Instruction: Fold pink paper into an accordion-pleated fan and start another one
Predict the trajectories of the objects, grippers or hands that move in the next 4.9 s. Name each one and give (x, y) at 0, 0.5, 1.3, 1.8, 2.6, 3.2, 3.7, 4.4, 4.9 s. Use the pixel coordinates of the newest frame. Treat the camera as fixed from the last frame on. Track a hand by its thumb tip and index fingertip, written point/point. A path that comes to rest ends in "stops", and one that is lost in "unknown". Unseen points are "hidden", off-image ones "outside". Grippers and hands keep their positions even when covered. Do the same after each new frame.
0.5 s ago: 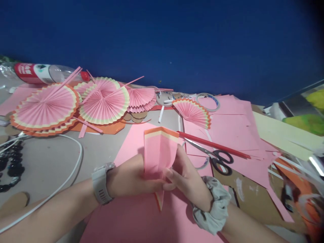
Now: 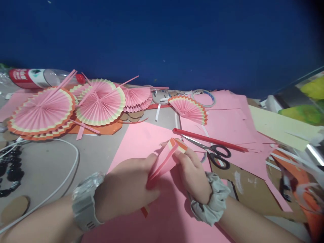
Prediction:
pink paper strip with orange and yellow edges: (161, 166) (164, 172) (164, 185) (162, 188) (158, 189) (157, 195) (158, 195) (162, 194) (160, 194)
left hand: (151, 183)/(156, 175) (169, 191)/(164, 192) (181, 178)/(190, 198) (170, 178)/(172, 182) (166, 158)/(164, 166) (164, 159)/(168, 169) (164, 161)/(166, 172) (159, 163)/(166, 171) (159, 161)/(152, 174)
right hand: (173, 146)/(164, 142) (180, 142)/(164, 143) (180, 143)/(169, 157) (166, 148)/(164, 156) (167, 148)/(169, 156) (169, 152)/(168, 164) (167, 156)/(168, 166) (168, 151)/(167, 163) (166, 152)/(169, 164)

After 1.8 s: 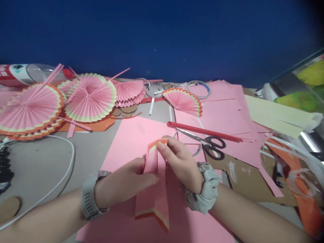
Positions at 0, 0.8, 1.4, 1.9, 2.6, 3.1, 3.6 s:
pink paper strip with orange and yellow edges: (154, 182) (150, 183) (148, 189) (149, 189) (153, 188) (152, 188) (151, 191)
left hand: (162, 172)/(165, 176) (158, 152)/(157, 160) (156, 154)/(160, 163) (156, 155)/(158, 166) (152, 157)/(158, 165) (151, 156)/(144, 169) (153, 152)/(152, 160)
right hand: (157, 142)/(156, 150) (158, 142)/(161, 151) (161, 146)/(161, 158) (159, 150)/(160, 160) (160, 145)/(160, 157) (158, 146)/(161, 158) (157, 146)/(160, 158)

